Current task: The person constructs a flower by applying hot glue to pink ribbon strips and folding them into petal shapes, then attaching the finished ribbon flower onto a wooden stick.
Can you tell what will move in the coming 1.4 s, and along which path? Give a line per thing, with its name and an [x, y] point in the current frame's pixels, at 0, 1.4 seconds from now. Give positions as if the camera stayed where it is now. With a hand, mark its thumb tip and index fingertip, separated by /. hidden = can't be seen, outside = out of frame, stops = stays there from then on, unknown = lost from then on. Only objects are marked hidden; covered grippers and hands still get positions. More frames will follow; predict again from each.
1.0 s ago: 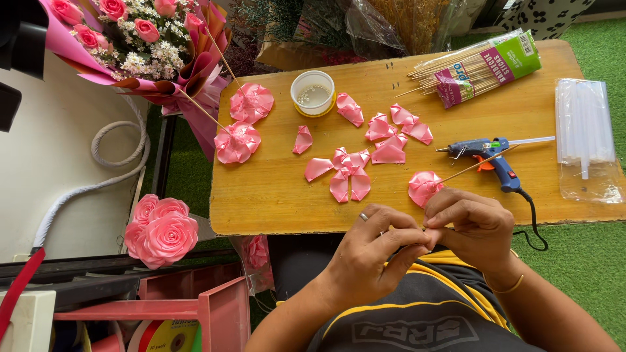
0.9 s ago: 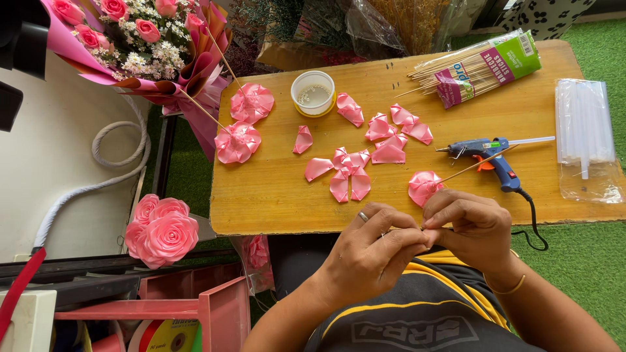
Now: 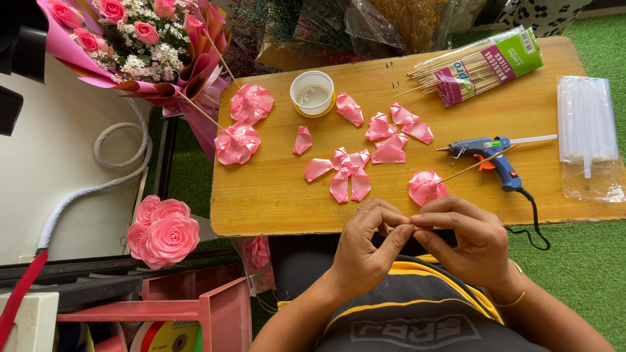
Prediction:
left hand: [411, 228]/[409, 230] [406, 208]/[401, 212]
right hand: [416, 231]/[414, 221] [411, 219]/[402, 208]

